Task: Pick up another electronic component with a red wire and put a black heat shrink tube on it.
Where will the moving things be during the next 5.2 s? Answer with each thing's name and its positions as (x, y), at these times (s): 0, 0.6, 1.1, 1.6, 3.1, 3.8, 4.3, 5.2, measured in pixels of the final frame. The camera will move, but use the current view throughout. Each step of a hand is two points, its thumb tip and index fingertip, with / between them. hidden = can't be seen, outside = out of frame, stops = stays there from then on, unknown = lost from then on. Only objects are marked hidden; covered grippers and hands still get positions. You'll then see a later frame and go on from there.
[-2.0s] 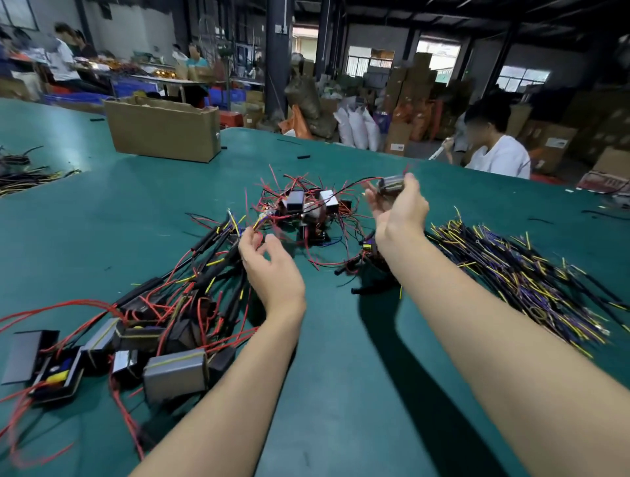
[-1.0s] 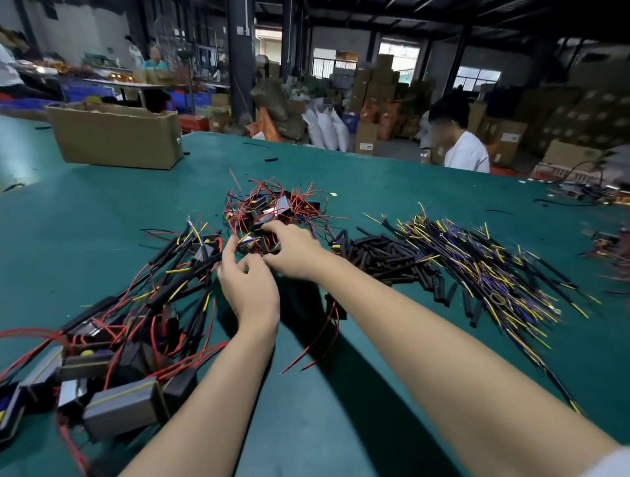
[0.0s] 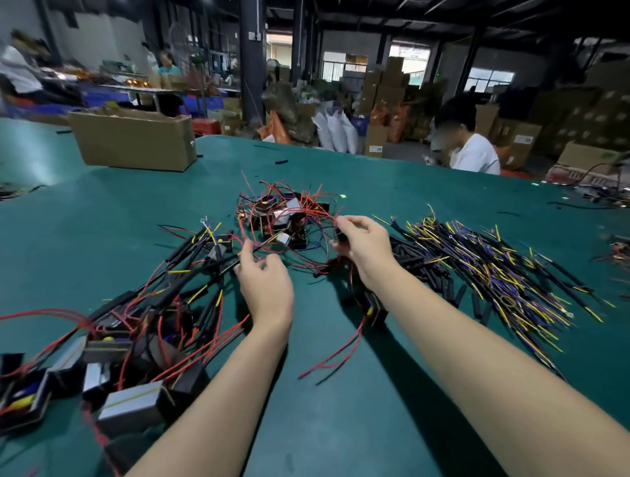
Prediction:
black box component with red wires: (372, 308) (369, 307) (367, 313) (367, 313) (367, 340) (361, 347) (349, 346) (352, 345)
black box component with red wires: (340, 264) (348, 252) (326, 202) (335, 230) (387, 340) (381, 345) (367, 336) (396, 368)
left hand: (268, 259)/(248, 236) (256, 250)/(222, 233) (306, 266)/(274, 247) (320, 267)/(283, 245) (401, 300)/(398, 271) (386, 293)/(382, 294) (372, 280)/(378, 289) (378, 279)/(382, 282)
right hand: (336, 221)/(338, 224) (356, 208)/(357, 215) (359, 168)/(371, 169) (345, 233)/(338, 203) (393, 280)/(374, 270) (394, 281)/(391, 282) (388, 283)/(388, 288) (387, 287)/(383, 282)

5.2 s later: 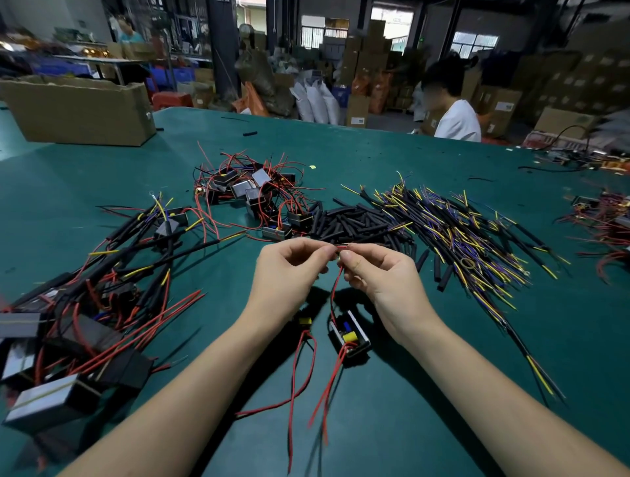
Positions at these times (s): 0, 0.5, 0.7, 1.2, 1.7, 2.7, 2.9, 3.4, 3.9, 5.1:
black box component with red wires: (305, 315) (304, 319) (306, 323) (312, 318) (299, 321) (297, 335) (298, 338) (295, 336) (283, 322) (284, 323)
black box component with red wires: (349, 334) (357, 334) (355, 334) (331, 302) (311, 316) (307, 330) (309, 334) (306, 333) (310, 315) (308, 316)
left hand: (330, 247)/(335, 250) (325, 244)/(332, 245) (329, 245)/(332, 255) (299, 224)/(310, 235) (311, 238)/(312, 249) (321, 249)/(318, 258) (332, 256)/(328, 265) (335, 262)/(341, 276) (319, 250)/(327, 252) (323, 244)/(328, 244)
right hand: (341, 254)/(336, 249) (346, 253)/(346, 252) (346, 250)/(348, 253) (355, 243)/(352, 234) (345, 252)/(348, 251) (354, 269)/(353, 242) (350, 266)/(352, 254) (353, 270)/(355, 274) (351, 234)/(351, 233) (379, 221)/(380, 223)

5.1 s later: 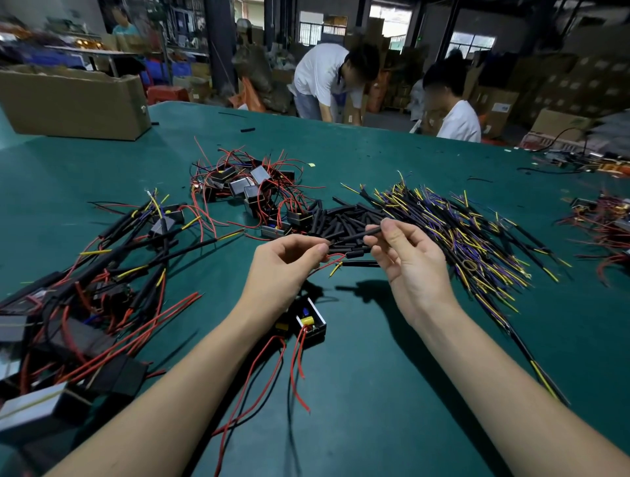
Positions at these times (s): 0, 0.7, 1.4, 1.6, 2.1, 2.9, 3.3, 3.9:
black heat shrink tube: (360, 234) (364, 235) (366, 235) (366, 236) (353, 243) (342, 248) (336, 252) hidden
left hand: (325, 244)/(331, 245) (324, 246)/(329, 246) (326, 248)/(328, 247) (325, 247)/(328, 250) (327, 250)/(328, 250) (323, 247)/(323, 251) (320, 259)/(319, 257) (329, 256)/(335, 266)
right hand: (383, 222)/(384, 224) (386, 224)/(387, 227) (387, 220)/(391, 231) (386, 221)/(393, 233) (374, 224)/(382, 236) (366, 227)/(374, 239) (354, 235)/(354, 244) (331, 255)/(327, 255)

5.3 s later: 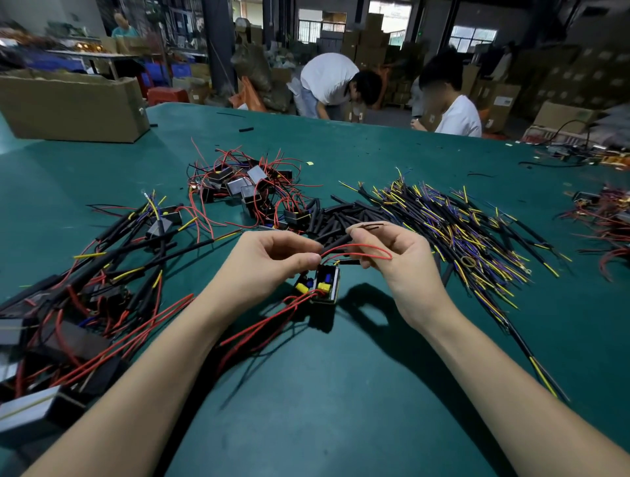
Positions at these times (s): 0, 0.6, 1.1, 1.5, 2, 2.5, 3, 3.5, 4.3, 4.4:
black box component with red wires: (304, 285) (301, 293) (297, 310) (296, 300) (294, 302) (294, 302) (292, 296) stops
black box component with red wires: (326, 283) (315, 290) (312, 303) (307, 294) (305, 297) (307, 299) (303, 291) stops
black heat shrink tube: (335, 243) (335, 246) (332, 243) (306, 244) (300, 248) (305, 249) (287, 241) (283, 239) stops
left hand: (318, 258)/(321, 250) (322, 256)/(317, 267) (333, 256)/(337, 254) (311, 246)/(314, 251) (324, 257)/(331, 258) (328, 262)/(332, 267) (311, 246)/(315, 253) (308, 245)/(312, 252) stops
right hand: (351, 232)/(347, 233) (355, 229)/(343, 227) (345, 234)/(341, 236) (337, 284)/(337, 260) (341, 272)/(331, 263) (349, 259)/(344, 263) (359, 252)/(356, 254) (353, 232)/(362, 240) (385, 242)/(373, 236) (386, 241)/(374, 235)

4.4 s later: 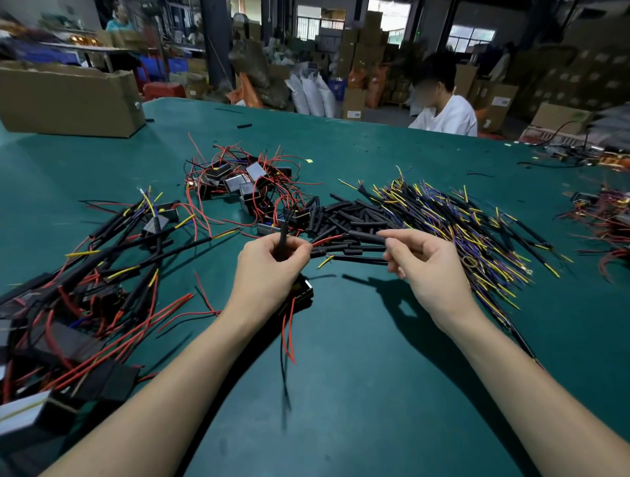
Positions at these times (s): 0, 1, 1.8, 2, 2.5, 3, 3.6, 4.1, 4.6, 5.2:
black box component with red wires: (294, 295) (299, 298) (299, 299) (299, 304) (297, 302) (301, 292) (304, 300) (305, 301) (300, 305) (300, 313)
black box component with red wires: (304, 289) (309, 294) (309, 297) (309, 301) (309, 299) (317, 291) (321, 297) (320, 297) (314, 302) (314, 311)
black heat shrink tube: (282, 241) (295, 242) (299, 244) (303, 244) (297, 247) (310, 245) (315, 246) (311, 249) (317, 252) (320, 256)
black heat shrink tube: (366, 237) (379, 245) (355, 250) (344, 258) (335, 256) (340, 254) (333, 263) (336, 263) (331, 263) (337, 268)
left hand: (307, 244)/(310, 252) (320, 251)/(321, 259) (325, 253)/(327, 259) (326, 261)/(325, 255) (327, 254)/(324, 261) (319, 263)/(313, 274) (329, 269)/(319, 271) (326, 274)/(317, 277) (342, 260)/(347, 258) (344, 259)/(353, 269)
right hand: (388, 241)/(377, 234) (403, 239)/(387, 236) (379, 248)/(368, 243) (364, 255)/(361, 254) (344, 255)/(340, 250) (362, 243)/(360, 245) (343, 256)/(339, 255) (366, 243)/(359, 245) (366, 245)/(365, 243) (368, 242)/(370, 250)

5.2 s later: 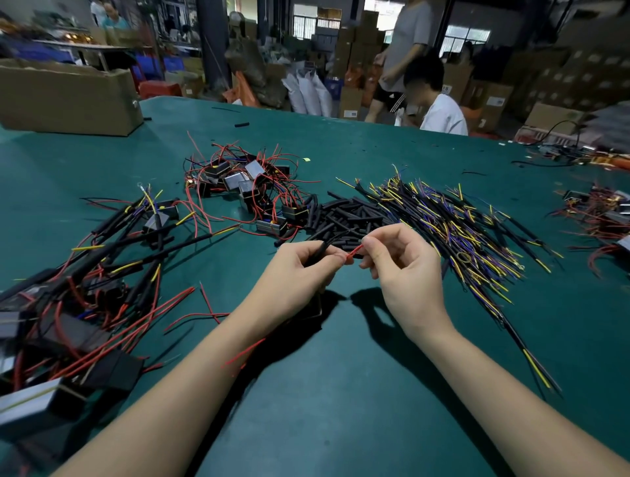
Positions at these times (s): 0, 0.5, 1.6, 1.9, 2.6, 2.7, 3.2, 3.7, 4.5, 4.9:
black heat shrink tube: (318, 252) (317, 274) (308, 248) (302, 248) (295, 247) (294, 249) (295, 248) hidden hidden hidden
black heat shrink tube: (335, 263) (332, 265) (329, 269) (328, 269) (328, 268) (328, 269) (329, 269) (326, 266) (317, 274) (325, 267)
black-sleeved yellow and purple wire: hidden hidden hidden hidden (423, 232) (420, 227) (420, 215) (408, 191) (343, 262) (355, 232)
left hand: (342, 254)/(350, 264) (325, 230)/(347, 251) (323, 236)/(330, 242) (321, 234)/(328, 243) (317, 233)/(325, 241) (317, 233)/(325, 242) (319, 234)/(325, 243) (305, 228)/(313, 238) stops
right hand: (364, 238)/(366, 245) (427, 216)/(431, 205) (413, 219)/(410, 229) (424, 220)/(419, 229) (422, 220)/(423, 243) (417, 217)/(422, 235) (425, 185)/(440, 190) (411, 188)/(419, 202) (325, 234)/(342, 238) (358, 204)/(356, 207)

